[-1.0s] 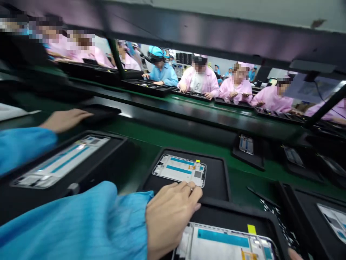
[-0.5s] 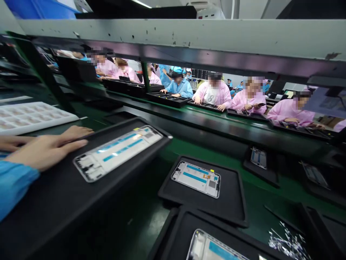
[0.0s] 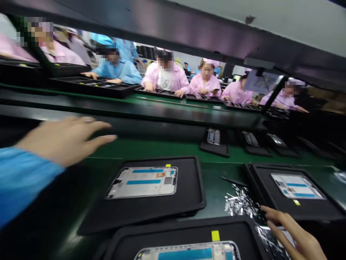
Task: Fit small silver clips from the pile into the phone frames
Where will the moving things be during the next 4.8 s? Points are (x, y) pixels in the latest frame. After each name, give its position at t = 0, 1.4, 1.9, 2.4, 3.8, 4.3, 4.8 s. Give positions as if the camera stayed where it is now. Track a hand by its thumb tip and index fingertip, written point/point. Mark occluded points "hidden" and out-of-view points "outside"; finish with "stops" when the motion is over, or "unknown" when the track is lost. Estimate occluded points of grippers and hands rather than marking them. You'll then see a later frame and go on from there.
black tray with phone frame: (214, 139) hidden hidden (190, 250) stops
small silver clip: hidden hidden hidden hidden outside (274, 247) (224, 214)
right hand: (272, 225)/(264, 214) outside (270, 259)/outside (291, 243)/(295, 259) outside outside outside

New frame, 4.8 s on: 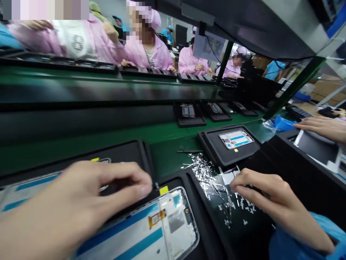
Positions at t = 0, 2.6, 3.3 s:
left hand: (151, 190)/(145, 199) (142, 195)/(158, 203) (145, 198)/(156, 207)
right hand: (233, 190)/(230, 198) (185, 217)/(182, 223) (181, 212)/(177, 221)

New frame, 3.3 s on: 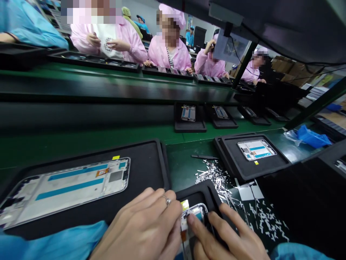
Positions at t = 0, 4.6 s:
left hand: (169, 214)/(177, 223) (156, 221)/(169, 225)
right hand: (208, 239)/(197, 243) (201, 236)/(187, 233)

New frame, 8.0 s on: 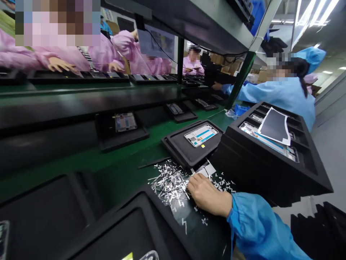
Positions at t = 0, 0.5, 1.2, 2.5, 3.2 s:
black tray with phone frame: hidden (133, 251) outside stops
small silver clip: hidden (184, 186) (194, 174) (200, 193) hidden
right hand: (188, 194)/(190, 191) (184, 198)/(186, 195) (197, 179)/(196, 176) (206, 186)/(208, 196) (211, 184)/(219, 191)

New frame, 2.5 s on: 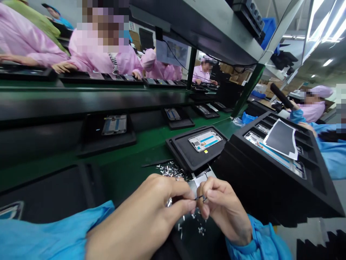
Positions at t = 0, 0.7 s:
right hand: (206, 192)/(207, 202) (211, 192)/(218, 200)

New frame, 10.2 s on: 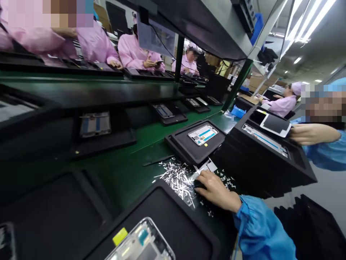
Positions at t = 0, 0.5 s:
right hand: (195, 187)/(197, 183) (189, 194)/(190, 191)

